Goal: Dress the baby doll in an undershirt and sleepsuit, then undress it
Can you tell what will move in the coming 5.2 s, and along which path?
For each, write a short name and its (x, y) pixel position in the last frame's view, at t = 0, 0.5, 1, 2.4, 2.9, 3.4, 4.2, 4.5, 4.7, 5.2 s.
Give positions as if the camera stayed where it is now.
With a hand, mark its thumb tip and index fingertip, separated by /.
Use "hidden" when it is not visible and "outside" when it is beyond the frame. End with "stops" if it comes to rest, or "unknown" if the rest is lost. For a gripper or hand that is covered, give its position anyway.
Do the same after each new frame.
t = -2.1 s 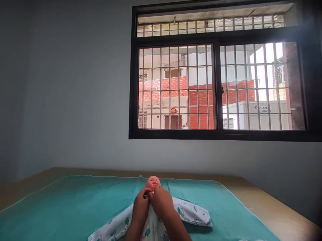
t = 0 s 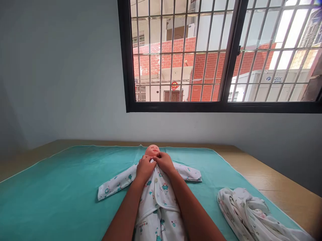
left hand: (154, 161)/(155, 159) (154, 160)/(155, 158) (154, 161)/(156, 158) (152, 159)/(154, 159) (152, 159)/(154, 160) (153, 160)/(155, 159) (152, 159)/(153, 160) (151, 158)/(152, 160) (150, 159)/(152, 159) (144, 159)/(148, 156)

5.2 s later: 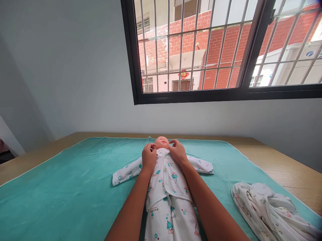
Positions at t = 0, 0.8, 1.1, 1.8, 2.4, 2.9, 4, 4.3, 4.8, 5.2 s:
left hand: (153, 151)/(157, 147) (161, 157)/(163, 161) (164, 158)/(165, 161) (162, 160)/(165, 162) (152, 160)/(152, 161) (162, 169)/(165, 169) (166, 175)/(168, 172) stops
right hand: (170, 147)/(169, 144) (164, 162)/(167, 163) (170, 162)/(170, 165) (172, 160)/(167, 161) (175, 161)/(176, 162) (163, 177)/(168, 176) (169, 176)/(170, 177) (170, 177)/(168, 177) (169, 178)/(167, 181) (171, 175)/(169, 178)

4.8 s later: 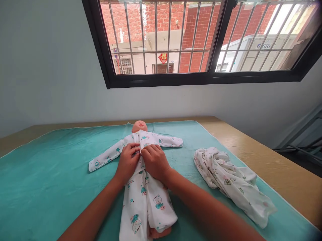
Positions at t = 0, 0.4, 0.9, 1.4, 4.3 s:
left hand: (140, 152)/(143, 151) (140, 152)/(143, 151) (142, 156)/(148, 160) (135, 153)/(142, 149) (123, 151)/(125, 150)
right hand: (144, 154)/(143, 156) (146, 151)/(144, 154) (149, 148)/(149, 148) (170, 145)/(168, 142) unknown

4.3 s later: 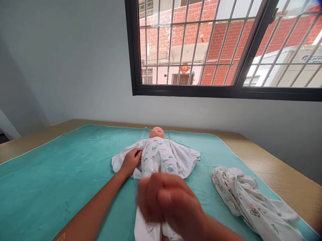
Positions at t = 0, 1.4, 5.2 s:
white baby shirt with teal print: (158, 156) (158, 164) (158, 164)
white baby pants with teal print: (157, 191) (162, 206) hidden
left hand: (142, 153)/(143, 152) (151, 173)/(145, 171) unknown

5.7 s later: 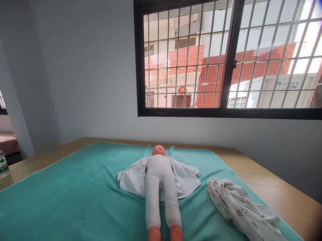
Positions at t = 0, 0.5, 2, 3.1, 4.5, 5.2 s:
white baby shirt with teal print: (159, 176) (159, 176) (159, 176) (157, 173) (153, 183) (163, 181)
white baby pants with teal print: hidden (169, 240) (74, 188) (88, 182) stops

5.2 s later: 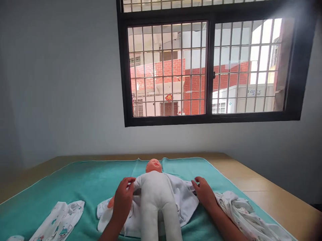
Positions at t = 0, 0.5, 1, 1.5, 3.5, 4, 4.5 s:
baby doll with white cloth body: (157, 195) (156, 195) (147, 197) (135, 200) (37, 200) (35, 204) (35, 204)
white baby shirt with teal print: (156, 204) (164, 205) (160, 201) (155, 203) (153, 200) (153, 200) (150, 204)
left hand: (132, 182)/(135, 180) (170, 186)/(170, 181) (160, 176)/(162, 173) (150, 178)/(154, 176) (16, 202)/(22, 196) unknown
right hand: (193, 181)/(193, 182) (196, 182)/(195, 187) (203, 178)/(201, 181) (197, 179)/(197, 184) (93, 180)/(95, 177) (190, 189)/(193, 186) (192, 190)/(190, 187)

